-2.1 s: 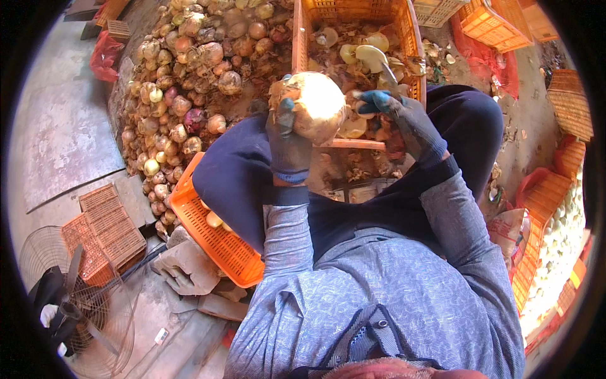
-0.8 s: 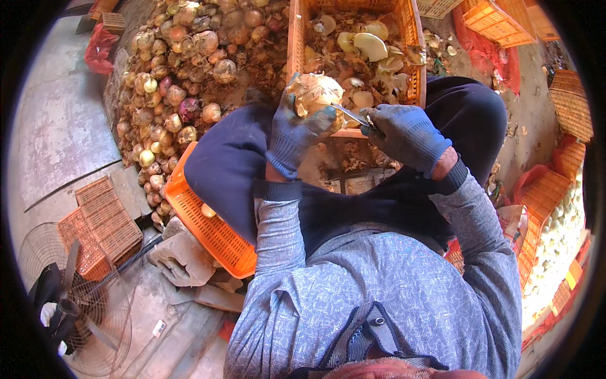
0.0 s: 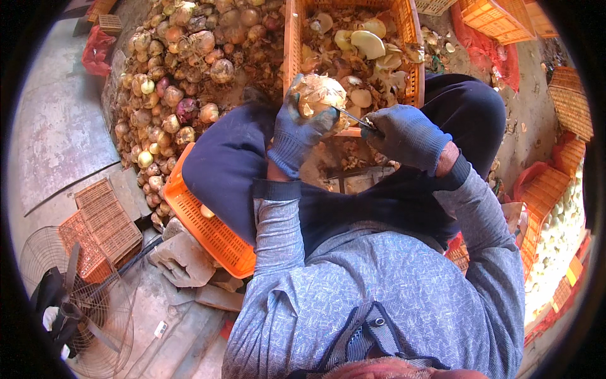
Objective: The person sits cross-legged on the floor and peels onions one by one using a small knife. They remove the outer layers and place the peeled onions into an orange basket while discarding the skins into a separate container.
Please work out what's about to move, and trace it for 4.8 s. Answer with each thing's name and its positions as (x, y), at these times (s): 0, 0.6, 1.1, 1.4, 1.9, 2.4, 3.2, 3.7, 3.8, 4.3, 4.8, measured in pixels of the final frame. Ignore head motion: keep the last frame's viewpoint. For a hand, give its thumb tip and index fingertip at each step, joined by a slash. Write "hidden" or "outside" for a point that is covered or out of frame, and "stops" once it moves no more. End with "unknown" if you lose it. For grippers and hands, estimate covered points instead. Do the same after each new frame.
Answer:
large yellow onion: (320, 101) (324, 101) (332, 99) (337, 97) (333, 104) (339, 96) (341, 98) (350, 96) (351, 96) (336, 94) (333, 98)
small knife: (358, 119) (358, 115) (363, 99) (370, 99) (369, 107) (358, 81) (368, 69) (366, 65) (366, 64) (365, 61) (375, 48)
left hand: (332, 110)/(317, 85) (339, 112)/(327, 90) (339, 103)/(328, 86) (337, 106)/(334, 87) (328, 105)/(336, 89) (344, 110)/(338, 92) (347, 108)/(329, 78) (364, 122)/(330, 74) (363, 123)/(328, 73) (343, 104)/(327, 78) (325, 118)/(319, 99)
right hand: (370, 131)/(376, 132) (376, 117)/(376, 104) (372, 105)/(375, 105) (368, 109)/(371, 112) (371, 122)/(364, 113) (357, 103)/(359, 79) (346, 90)/(346, 66) (361, 87)/(353, 92) (361, 87)/(353, 94) (352, 73)/(345, 59) (361, 69)/(354, 63)

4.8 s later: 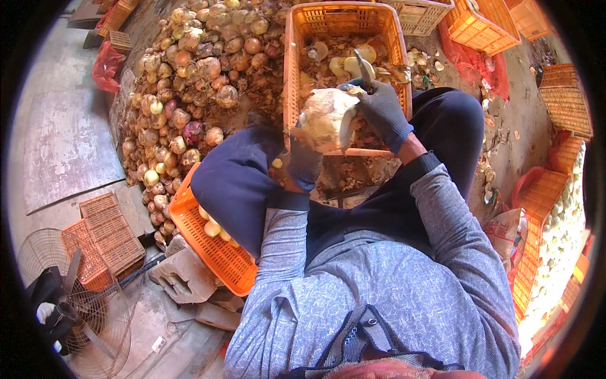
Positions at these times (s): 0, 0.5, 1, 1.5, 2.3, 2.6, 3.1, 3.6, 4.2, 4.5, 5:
large yellow onion: (329, 119) (326, 122) (331, 124) (322, 125) (326, 126) (333, 133) (321, 122) (323, 121) (324, 122) (326, 122) (331, 129)
small knife: (365, 72) (344, 100) (354, 94) (363, 89) (357, 96) (352, 98) (349, 123) (345, 125) (346, 126) (346, 125) (359, 134)
left hand: (322, 139)/(317, 122) (330, 135)/(330, 123) (314, 131)/(326, 105) (324, 131)/(314, 101) (331, 134)/(319, 104) (332, 130)/(330, 110) (334, 121)/(316, 107) (339, 121)/(315, 107) (338, 122)/(314, 109) (341, 125)/(315, 109) (346, 136)/(325, 113)
right hand: (352, 92)/(346, 87) (339, 116)/(333, 84) (368, 81)/(362, 75) (354, 109)/(341, 101) (351, 117)/(343, 111) (346, 115)/(340, 104) (362, 133)/(358, 117) (359, 133)/(360, 129) (360, 134)/(361, 132) (359, 134)/(361, 131) (365, 143)/(370, 142)

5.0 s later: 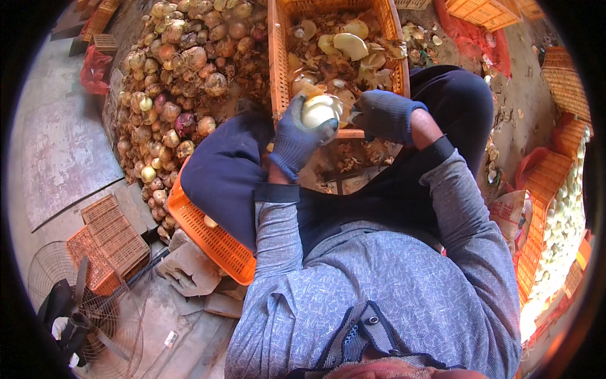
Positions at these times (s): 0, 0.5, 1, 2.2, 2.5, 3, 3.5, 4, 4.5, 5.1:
large yellow onion: (321, 113) (324, 120) (333, 130) (311, 120) (309, 120) (303, 118) (309, 116) (314, 119) (316, 118) (329, 125)
small knife: (351, 116) (353, 113) (358, 110) (369, 66) (384, 59) (353, 96) (336, 118) (330, 111) (355, 85) (338, 77)
left hand: (337, 120)/(314, 96) (340, 133)/(315, 98) (344, 146)/(323, 98) (295, 122)/(301, 88) (282, 122)/(302, 93) (317, 130)/(290, 86) (325, 131)/(293, 85) (330, 133)/(298, 87) (329, 131)/(303, 86) (340, 145)/(317, 93)
right hand: (358, 126)/(364, 124) (363, 124)/(367, 124) (366, 126)/(369, 128) (345, 102)/(338, 95) (376, 75)/(360, 66) (368, 109)/(361, 95) (355, 123)/(350, 110) (353, 114)/(350, 105) (345, 110)/(349, 114) (328, 107)/(334, 105)

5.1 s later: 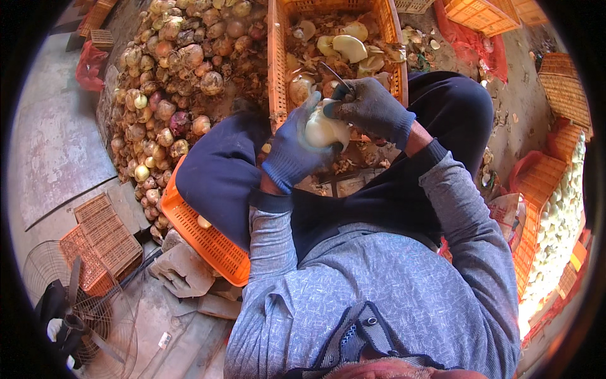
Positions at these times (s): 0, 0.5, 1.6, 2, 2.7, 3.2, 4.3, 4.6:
large yellow onion: (327, 126) (309, 118) (300, 119) (305, 118) (316, 112) (303, 116) stops
small knife: (338, 79) (375, 59) (354, 95) (334, 120) (339, 108) (323, 100) hidden hidden
left hand: (338, 147)/(316, 94) (309, 136)/(289, 76) (300, 124)/(280, 80) (325, 127)/(281, 80) (294, 98)/(291, 84) (285, 106)/(280, 97) (278, 109)/(278, 103) (284, 111)/(283, 105)
right hand: (328, 109)/(333, 107) (354, 73)/(342, 75) (367, 109)/(363, 96) (353, 124)/(356, 117) (332, 121)/(333, 125) (322, 118)/(325, 116) (312, 106)/(310, 108) (308, 102)/(303, 107)

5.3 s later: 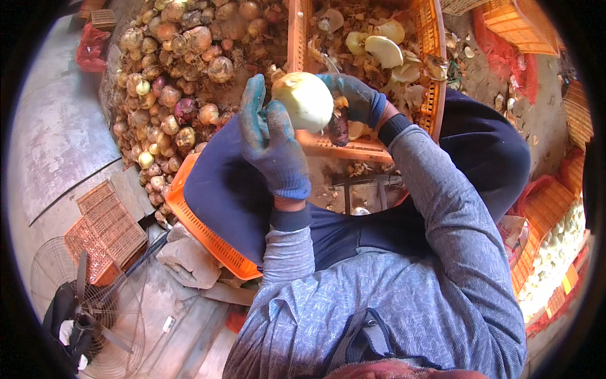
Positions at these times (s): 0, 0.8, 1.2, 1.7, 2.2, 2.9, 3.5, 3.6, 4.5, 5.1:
large yellow onion: (302, 101) (322, 107) (306, 118) (316, 121) (324, 122) (285, 122) (280, 112) (279, 113) (282, 111) (213, 145)
small knife: hidden (374, 61) (359, 74) (344, 98) (404, 54) (387, 117) (352, 132) (325, 139) (322, 113) (376, 97)
left hand: (271, 104)/(252, 83) (314, 125)/(292, 76) (270, 108)/(290, 76) (302, 105)/(299, 84) (275, 114)/(311, 88) (255, 113)/(303, 86) (258, 112)/(294, 83) (279, 115)/(291, 82) (316, 119)/(266, 95) (181, 163)/(214, 113)
right hand: (314, 101)/(301, 92) (340, 76)/(330, 76) (338, 82)/(334, 75) (340, 100)/(337, 80) (383, 62)/(380, 63) (372, 138)/(361, 135) (355, 152)/(358, 143) (344, 150)/(351, 141) (336, 126)/(341, 122) (374, 118)/(385, 124)

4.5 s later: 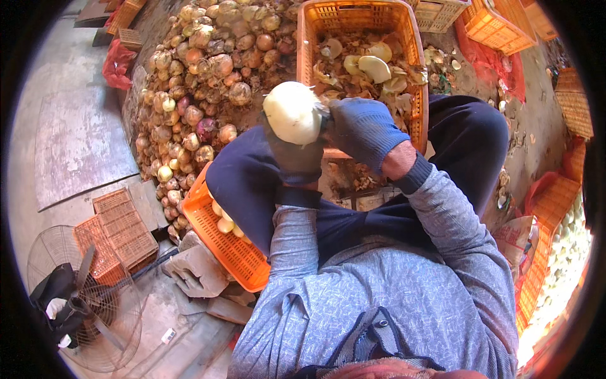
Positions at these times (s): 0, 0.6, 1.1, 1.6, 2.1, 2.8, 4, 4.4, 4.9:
large yellow onion: (293, 113) (237, 133) (229, 231) hidden hidden hidden hidden hidden hidden
small knife: (324, 114) (369, 102) (363, 90) (377, 68) (359, 53) (342, 45) (374, 59) (371, 47) (367, 33)
brown-skinned onion: (227, 134) (227, 134) (227, 134) (227, 134) (239, 134) (210, 66) (343, 67) (353, 76) (343, 104)
left hand: (319, 117)/(280, 97) (209, 143)/(240, 105) (201, 243)/(205, 239) (212, 126)/(212, 132) (243, 128)/(239, 130) (203, 73)/(222, 55) (324, 79)/(316, 55) (341, 98)/(317, 66) (309, 78)/(336, 74)
right hand: (336, 122)/(341, 121) (369, 119)/(379, 126) (360, 114)/(360, 119) (380, 61)/(370, 70) (357, 57)/(357, 70) (337, 67)/(335, 69) (367, 70)/(351, 72) (365, 82)/(345, 82) (356, 67)/(353, 59)

